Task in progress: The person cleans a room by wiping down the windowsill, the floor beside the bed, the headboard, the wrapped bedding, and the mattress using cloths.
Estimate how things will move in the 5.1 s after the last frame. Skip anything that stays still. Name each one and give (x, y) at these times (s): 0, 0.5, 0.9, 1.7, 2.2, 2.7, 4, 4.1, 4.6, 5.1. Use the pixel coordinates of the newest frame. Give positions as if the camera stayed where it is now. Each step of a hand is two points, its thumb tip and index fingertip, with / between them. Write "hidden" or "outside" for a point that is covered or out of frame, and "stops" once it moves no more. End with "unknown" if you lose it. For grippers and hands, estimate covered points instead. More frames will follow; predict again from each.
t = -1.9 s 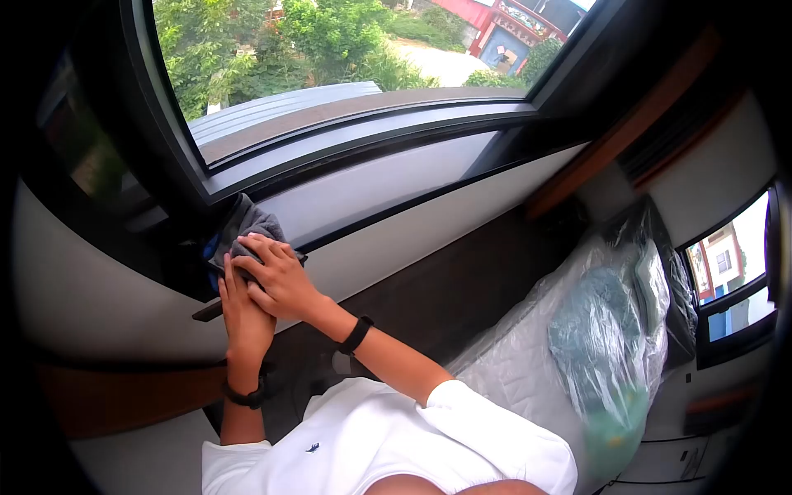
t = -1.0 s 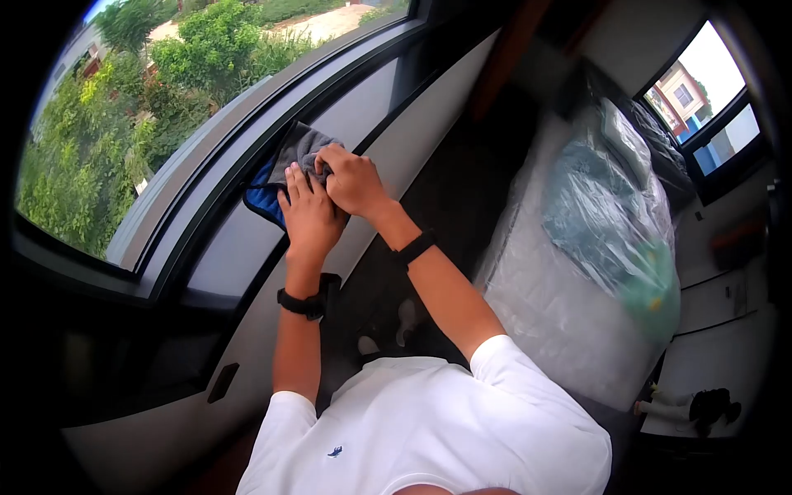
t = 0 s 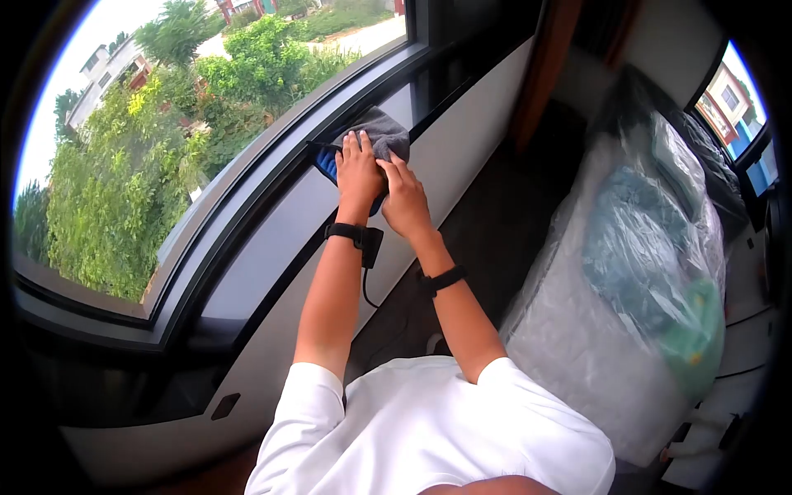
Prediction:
gray and blue cleaning cloth: (369, 140) (406, 126) (432, 104) (404, 119) (421, 80) (416, 94) (553, 87) (578, 86) (610, 106) (636, 152)
left hand: (375, 157)/(362, 128) (407, 136)/(387, 101) (435, 110)/(421, 71) (406, 155)/(379, 123) (427, 113)/(415, 84) (402, 121)/(409, 98) (547, 80)/(550, 75) (572, 83)/(577, 77) (603, 97)/(607, 98) (596, 91)/(596, 92)
right hand: (392, 185)/(382, 158) (441, 175)/(436, 158) (450, 163)/(455, 156) (382, 121)/(379, 112) (423, 82)/(419, 74) (422, 103)/(418, 92) (550, 94)/(554, 88) (578, 94)/(588, 86) (610, 110)/(614, 111) (650, 152)/(645, 157)

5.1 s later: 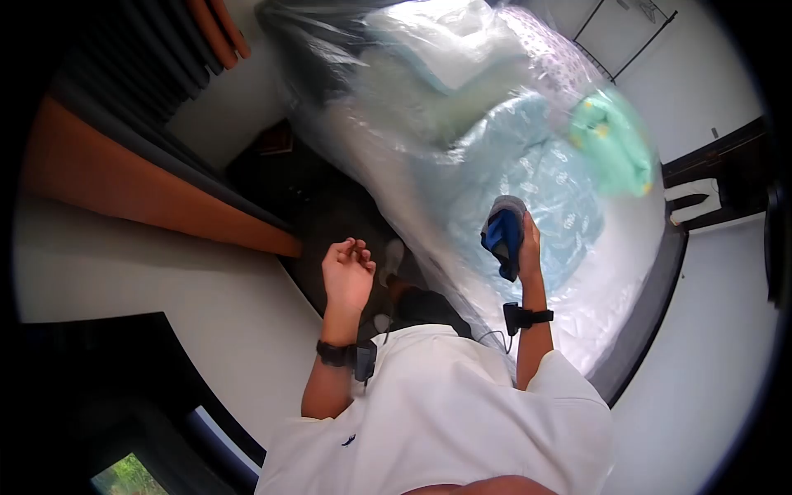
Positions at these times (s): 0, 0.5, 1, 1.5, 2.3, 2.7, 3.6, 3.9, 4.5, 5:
gray and blue cleaning cloth: (504, 235) (432, 119) (409, 89) (404, 87) outside outside outside outside outside (272, 3)
left hand: (348, 244)/(351, 246) (325, 101)/(327, 104) (353, 18)/(355, 17) (416, 67)/(419, 65) outside (285, 5)/outside (284, 6)/outside (283, 9)/outside outside (271, 14)/(265, 4)
right hand: (528, 213)/(514, 208) (443, 90)/(454, 89) (415, 67)/(434, 59) (410, 76)/(425, 70) outside outside outside outside outside (281, 10)/outside

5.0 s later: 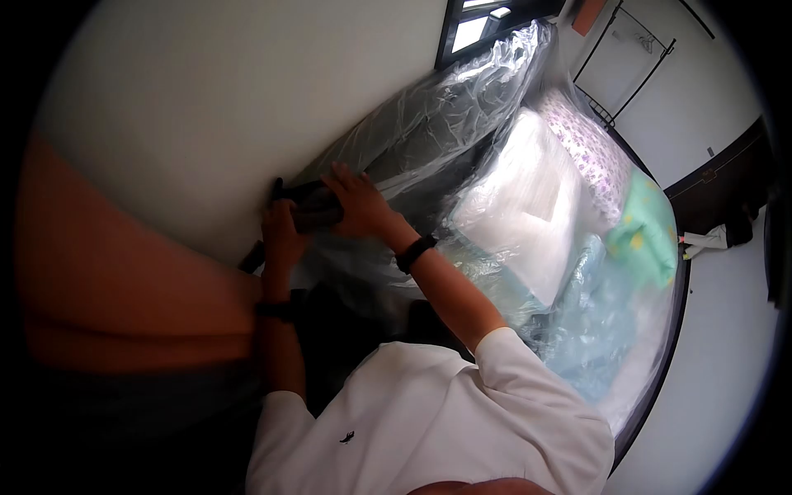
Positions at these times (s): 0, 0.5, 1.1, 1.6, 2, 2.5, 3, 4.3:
gray and blue cleaning cloth: (307, 204) (286, 202) (325, 186) (347, 175) (386, 148) (405, 137) (365, 174) (507, 248)
left hand: (310, 224)/(293, 204) (283, 210)/(268, 198) (310, 210)/(296, 183) (312, 192)/(302, 177) (317, 194)/(311, 178) (310, 192)/(309, 178) (312, 194)/(310, 180) (496, 224)/(482, 194)
right hand: (332, 226)/(329, 173) (336, 230)/(331, 168) (331, 227)/(316, 200) (362, 202)/(355, 181) (399, 170)/(397, 146) (405, 155)/(408, 141) (368, 189)/(369, 181) (510, 247)/(521, 238)

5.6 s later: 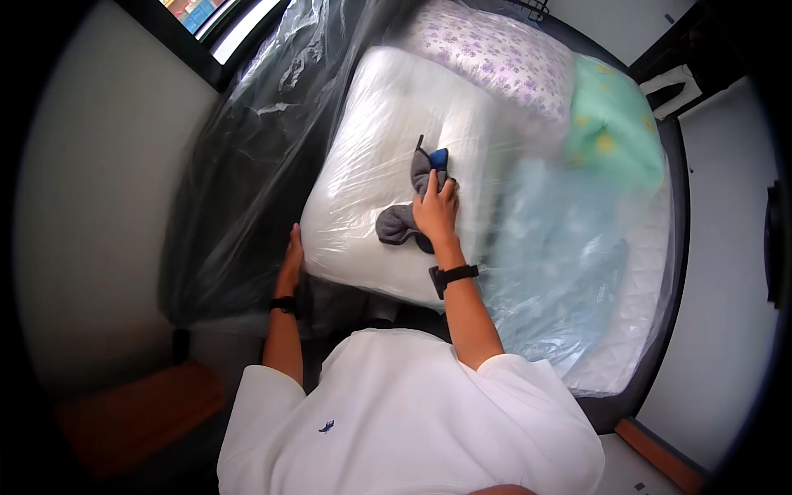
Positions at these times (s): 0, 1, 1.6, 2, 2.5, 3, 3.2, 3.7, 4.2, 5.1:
gray and blue cleaning cloth: (416, 200) (448, 271) (376, 253) (440, 282) (454, 299) (452, 302) (449, 315) (426, 316) (373, 311) (295, 242)
left hand: (294, 221)/(301, 226) (316, 215)/(321, 214) (299, 260)/(299, 254) (328, 263)/(324, 238) (328, 252)/(314, 223) (320, 244)/(310, 216) (313, 237)/(298, 216) (307, 250)/(293, 228) (363, 336)/(371, 305) (295, 255)/(291, 244)
right hand: (419, 194)/(437, 168) (457, 267)/(476, 244) (366, 273)/(371, 249) (429, 279)/(451, 266) (461, 284)/(476, 278) (441, 305)/(457, 298) (431, 307)/(458, 298) (419, 305)/(431, 296) (383, 318)/(390, 298) (432, 300)/(432, 280)

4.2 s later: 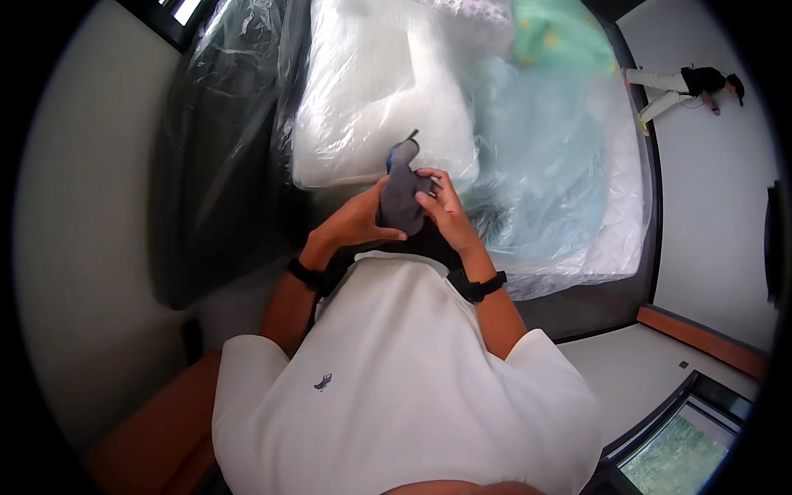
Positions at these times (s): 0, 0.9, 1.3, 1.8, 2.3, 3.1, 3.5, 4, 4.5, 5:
gray and blue cleaning cloth: (403, 192) (288, 177) (293, 216) (313, 226) (475, 225) (542, 201) (519, 240) (521, 203) (531, 216) (575, 197)
left hand: (400, 225)/(399, 189) (292, 188)/(283, 183) (298, 219)/(289, 216) (331, 235)/(300, 222) (475, 248)/(480, 227) (505, 206)/(495, 204) (514, 216)/(494, 211) (500, 210)/(491, 201) (504, 218)/(494, 207) (519, 215)/(507, 188)
right hand: (419, 191)/(418, 171) (448, 186)/(444, 164) (442, 177)/(441, 172) (412, 203)/(415, 190) (477, 230)/(476, 221) (532, 200)/(541, 192) (510, 246)/(514, 230) (510, 205)/(522, 188) (531, 229)/(531, 211) (567, 204)/(575, 187)

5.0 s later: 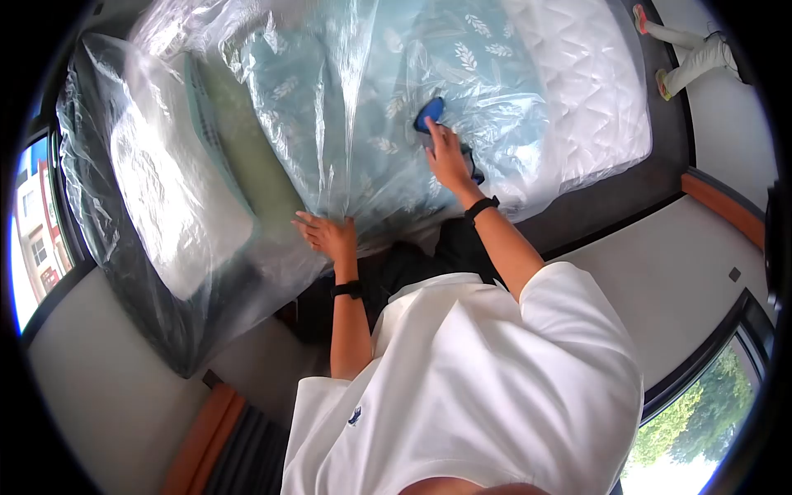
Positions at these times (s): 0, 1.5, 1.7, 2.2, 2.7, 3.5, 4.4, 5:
gray and blue cleaning cloth: (439, 130) (439, 80) (495, 77) (462, 164) (437, 191) (336, 62) (348, 186) (435, 177)
left hand: (345, 214)/(297, 209) (336, 177)/(304, 156) (339, 173)/(307, 155) (334, 177)/(306, 163) (328, 181)/(304, 167) (328, 178)/(303, 166) (332, 204)/(310, 181) (340, 209)/(322, 184)
right hand: (431, 146)/(429, 116) (429, 107)/(424, 88) (477, 93)/(485, 77) (440, 180)/(448, 160) (406, 154)/(417, 131) (334, 56)/(341, 26) (343, 207)/(323, 188) (440, 161)/(444, 144)

